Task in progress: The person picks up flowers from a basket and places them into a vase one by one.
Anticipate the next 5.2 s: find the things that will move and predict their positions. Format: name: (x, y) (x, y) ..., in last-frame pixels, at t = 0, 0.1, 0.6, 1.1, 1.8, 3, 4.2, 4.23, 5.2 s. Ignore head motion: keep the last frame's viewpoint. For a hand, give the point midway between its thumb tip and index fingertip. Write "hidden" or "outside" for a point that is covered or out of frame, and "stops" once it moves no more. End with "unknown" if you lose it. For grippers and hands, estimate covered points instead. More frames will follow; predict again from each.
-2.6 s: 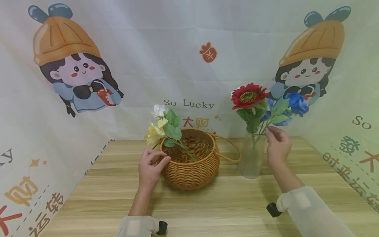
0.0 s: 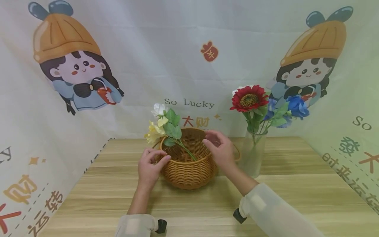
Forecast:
yellow flower with thin stem: (156, 132) (156, 132) (156, 132) (156, 132) (156, 132) (155, 132) (149, 136) (149, 137) (158, 116)
right hand: (199, 135) (198, 133) (186, 127) (178, 131) (174, 143) (174, 148) (175, 151) (175, 151) (177, 143)

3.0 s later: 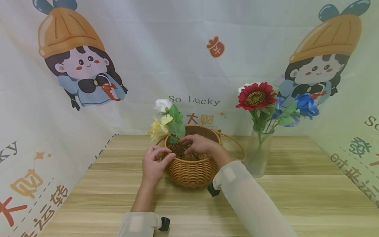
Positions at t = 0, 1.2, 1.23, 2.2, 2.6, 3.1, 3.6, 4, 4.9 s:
yellow flower with thin stem: (159, 130) (153, 133) (153, 134) (162, 113) (171, 103) (191, 90) (207, 82) (219, 76) (266, 76)
right hand: (178, 146) (178, 149) (178, 149) (180, 141) (182, 135) (188, 128) (198, 123) (204, 123) (231, 123)

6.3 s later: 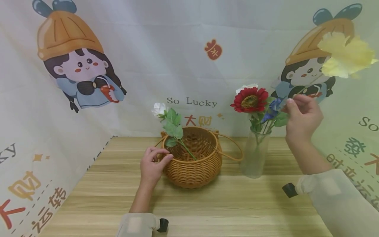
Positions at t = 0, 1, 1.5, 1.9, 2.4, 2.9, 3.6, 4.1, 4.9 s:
yellow flower with thin stem: (343, 58) (342, 93) (332, 103) (324, 102) (317, 102) (314, 104) stops
right hand: (278, 99) (275, 114) (270, 121) (269, 123) (265, 125) (262, 126) (261, 129) (256, 134) (227, 140)

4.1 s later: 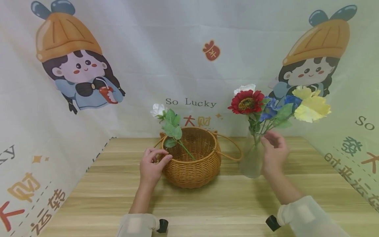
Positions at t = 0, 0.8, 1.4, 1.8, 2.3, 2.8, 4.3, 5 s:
right hand: (254, 133) (226, 140) (210, 137) (204, 132) (190, 132) (182, 134) (176, 145) (178, 143)

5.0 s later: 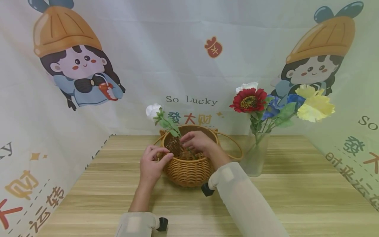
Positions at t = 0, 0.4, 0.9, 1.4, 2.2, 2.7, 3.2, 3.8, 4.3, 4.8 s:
white rose with leafy stem: (158, 117) (160, 111) (166, 105) (176, 85) (196, 59) (213, 47) (221, 43) (256, 43) (287, 33) (308, 26)
right hand: (179, 141) (181, 140) (181, 138) (184, 130) (192, 118) (202, 111) (214, 109) (234, 112) (249, 107) (262, 98)

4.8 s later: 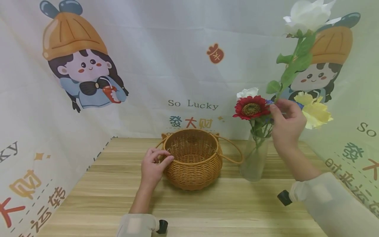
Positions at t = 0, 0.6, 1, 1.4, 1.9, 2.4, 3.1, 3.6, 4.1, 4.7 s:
white rose with leafy stem: (306, 36) (324, 32) (313, 41) (311, 57) (319, 66) (315, 66) (311, 66) (310, 73) (308, 79) (294, 100)
right hand: (262, 103) (270, 98) (266, 100) (265, 110) (265, 114) (264, 114) (265, 113) (263, 117) (261, 121) (260, 124)

